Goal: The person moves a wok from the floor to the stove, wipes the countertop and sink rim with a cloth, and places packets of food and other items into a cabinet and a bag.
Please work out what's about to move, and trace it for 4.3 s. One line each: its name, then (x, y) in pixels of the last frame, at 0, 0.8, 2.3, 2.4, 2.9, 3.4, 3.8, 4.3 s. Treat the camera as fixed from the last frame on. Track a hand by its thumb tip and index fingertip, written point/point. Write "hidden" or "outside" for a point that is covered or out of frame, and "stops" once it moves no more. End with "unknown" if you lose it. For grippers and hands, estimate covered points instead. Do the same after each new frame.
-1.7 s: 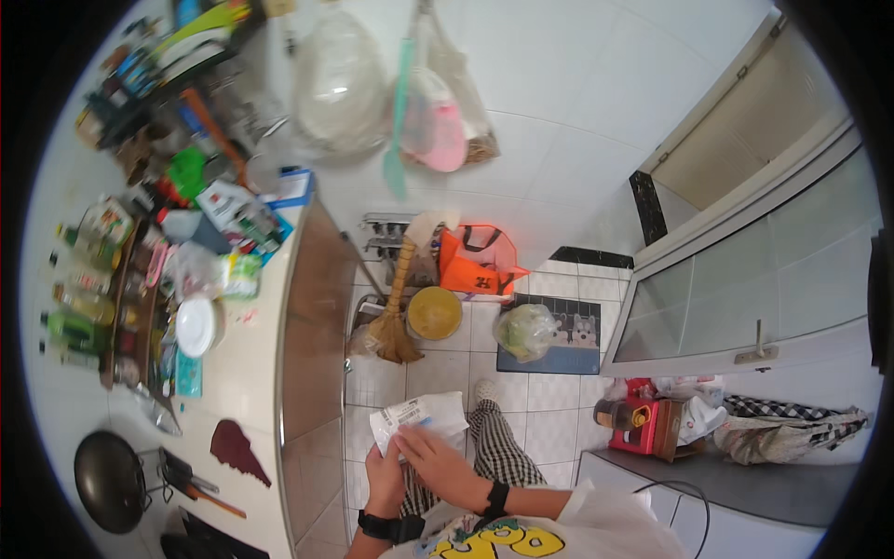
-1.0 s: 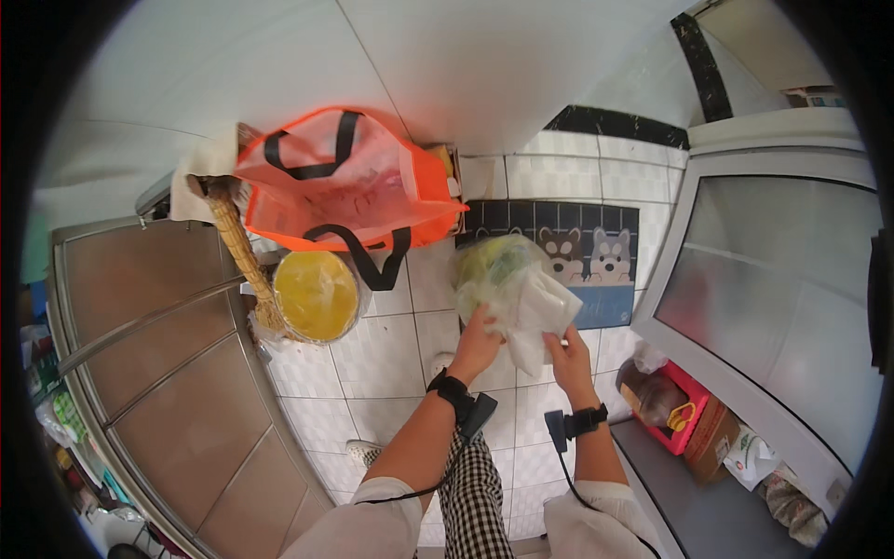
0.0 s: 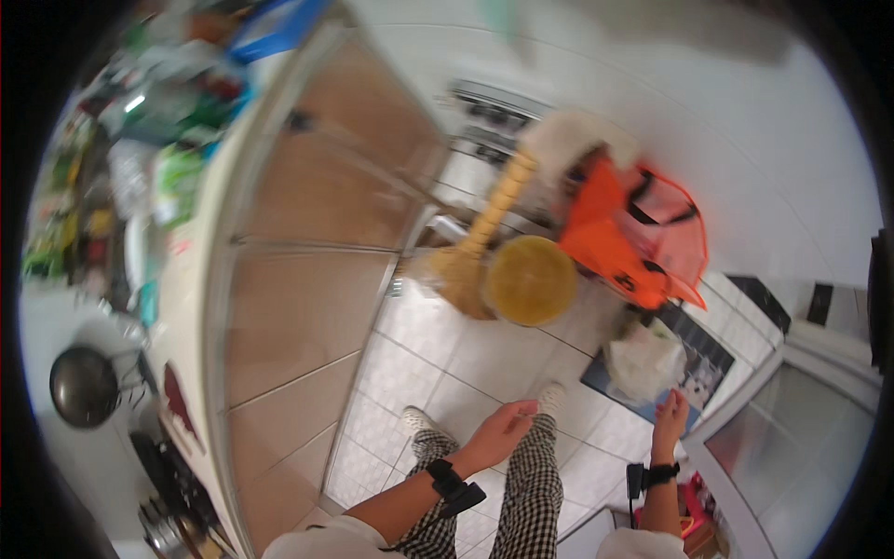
dark red cloth: hidden (152, 395) (145, 309) stops
teal food pouch: (147, 300) (147, 300) (149, 314) (145, 317) (134, 337) (134, 350) (115, 343) (73, 351)
left hand: (528, 421)/(533, 401) (154, 444)/(160, 432) (171, 341)/(178, 338) (169, 345)/(176, 340) (177, 355)/(184, 345) (173, 377)/(172, 368) (134, 356)/(131, 346) (80, 357)/(81, 351)
right hand: (670, 396)/(669, 392) (190, 418)/(176, 397) (162, 295)/(162, 284) (155, 302)/(156, 292) (126, 350)/(119, 348) (130, 344)/(120, 339) (124, 334)/(118, 330) (109, 337)/(106, 322)

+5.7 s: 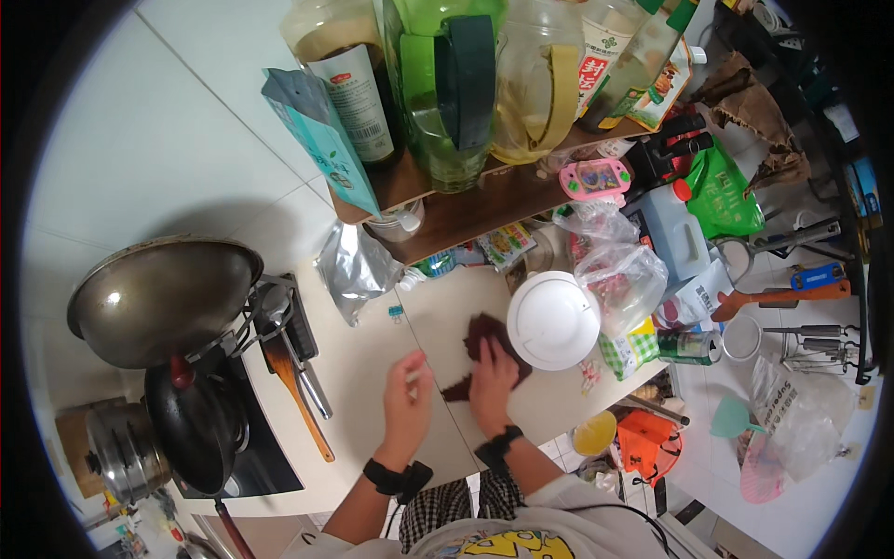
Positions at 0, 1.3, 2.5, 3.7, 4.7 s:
dark red cloth: (490, 356) (508, 315) (539, 364) (559, 374) (553, 373)
white bowl: (553, 320) (417, 387) (427, 391) (486, 311) (486, 311)
left hand: (425, 372)/(421, 355) (374, 421)/(375, 421) (381, 419)/(382, 421) (420, 395)/(422, 394) (416, 424)/(422, 424)
right hand: (475, 366)/(483, 341) (481, 313)/(485, 285) (524, 354)/(550, 333) (554, 364)/(569, 345) (550, 360)/(571, 341)

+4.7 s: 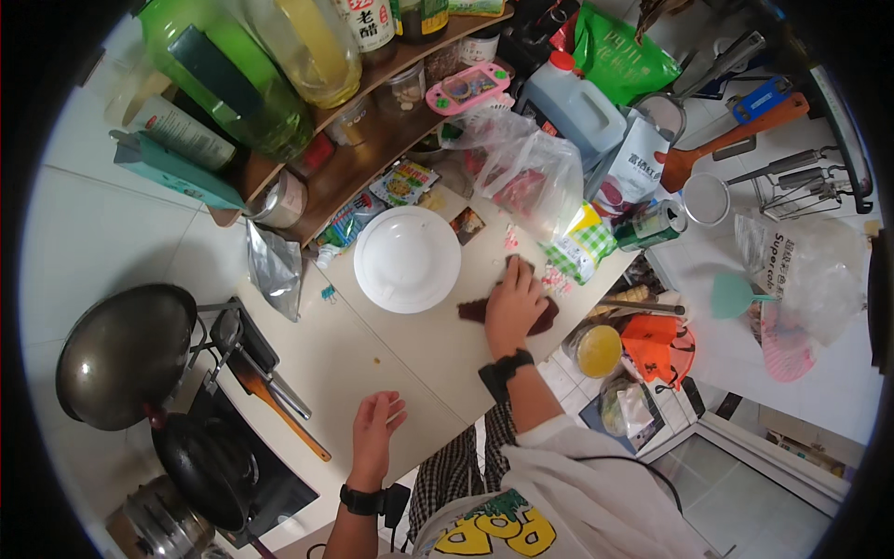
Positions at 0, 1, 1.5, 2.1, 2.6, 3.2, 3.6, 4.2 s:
dark red cloth: (514, 302) (419, 330) (422, 360) (486, 439) (519, 490) (623, 508) (662, 535) (675, 517)
left hand: (381, 397)/(391, 394) (402, 435)/(413, 434) (453, 421)/(467, 407) (449, 437)/(462, 426) (445, 487)/(465, 477) (571, 493)/(583, 490) (645, 458)/(642, 459) (656, 490)/(647, 485)
right hand: (504, 288)/(517, 262) (414, 349)/(389, 328) (413, 388)/(409, 392) (483, 421)/(469, 425) (545, 462)/(501, 458) (648, 493)/(631, 487) (676, 533)/(672, 525) (693, 507)/(685, 502)

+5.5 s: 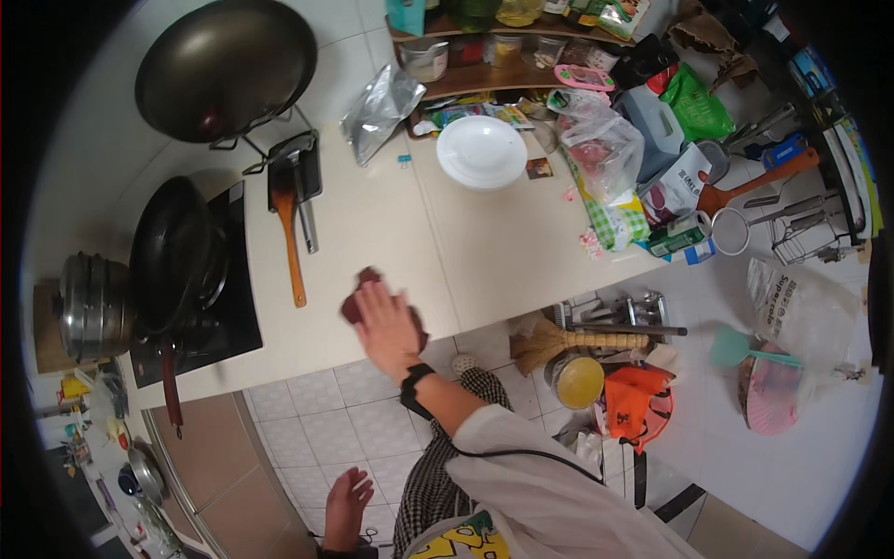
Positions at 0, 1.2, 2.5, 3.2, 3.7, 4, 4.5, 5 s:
dark red cloth: (381, 312) (457, 262) (396, 322) outside outside outside outside outside
left hand: (342, 477)/(355, 472) (362, 456)/(377, 454) (391, 510)/(403, 500) outside outside outside outside outside
right hand: (365, 323)/(369, 289) (428, 259)/(443, 227) (403, 318)/(388, 296) outside outside outside/(205, 555) outside outside

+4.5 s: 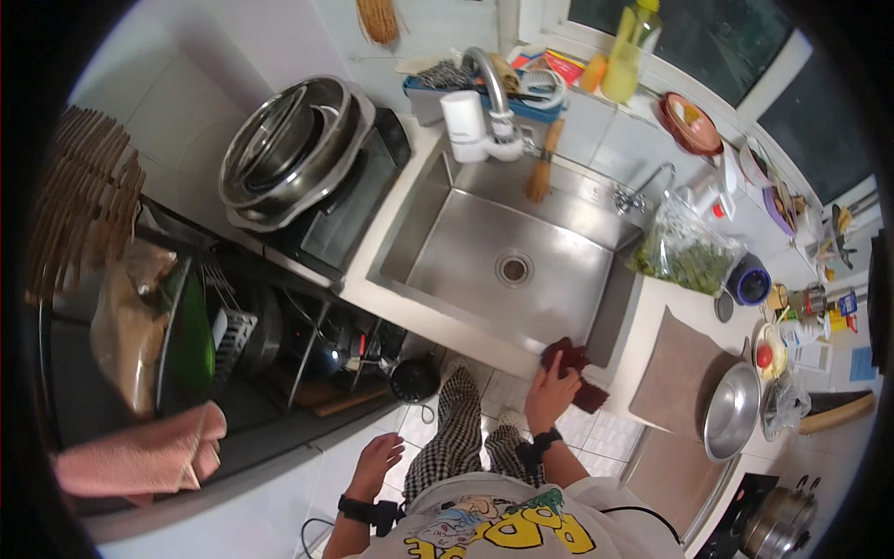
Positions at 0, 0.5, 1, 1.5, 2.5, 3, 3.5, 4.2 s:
dark red cloth: (571, 373) (388, 292) (429, 170) (480, 201) (580, 272) (520, 256) (467, 242) (448, 198)
left hand: (389, 438)/(397, 437) (360, 367)/(368, 369) (378, 292)/(365, 281) (389, 280)/(369, 279) (378, 280)/(361, 276) (392, 281)/(370, 280) (397, 282)/(373, 279) (399, 279)/(379, 277)
right hand: (544, 371)/(560, 352) (366, 315)/(354, 298) (410, 182)/(412, 176) (442, 188)/(447, 180) (605, 270)/(605, 267) (523, 244)/(538, 240) (444, 252)/(443, 231) (450, 183)/(434, 185)

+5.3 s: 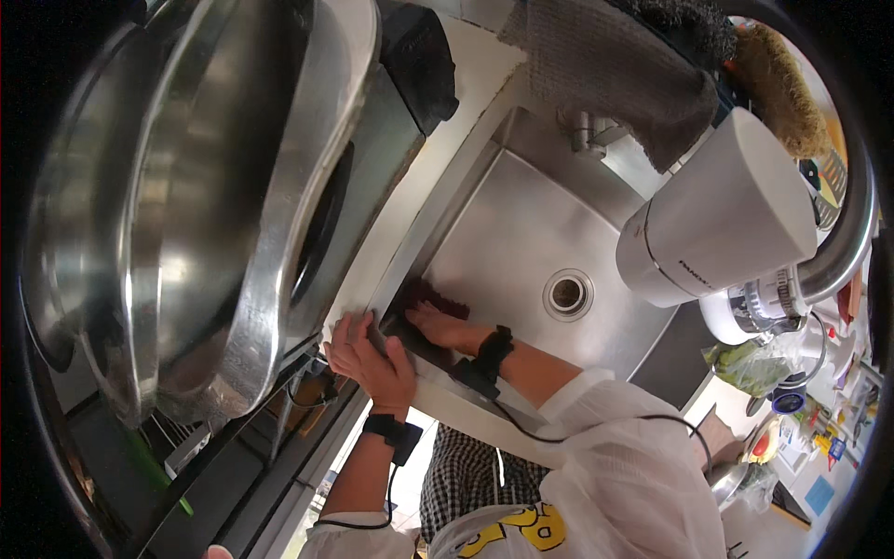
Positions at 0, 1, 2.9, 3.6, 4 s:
dark red cloth: (429, 303) (422, 306) (673, 330) (628, 400) (669, 357)
left hand: (392, 336)/(368, 316) (394, 338)/(366, 318) (378, 328)/(353, 307) stops
right hand: (419, 319)/(411, 305) (420, 321)/(419, 320) (658, 358)/(662, 353) (634, 420)/(635, 412) (656, 385)/(660, 377)

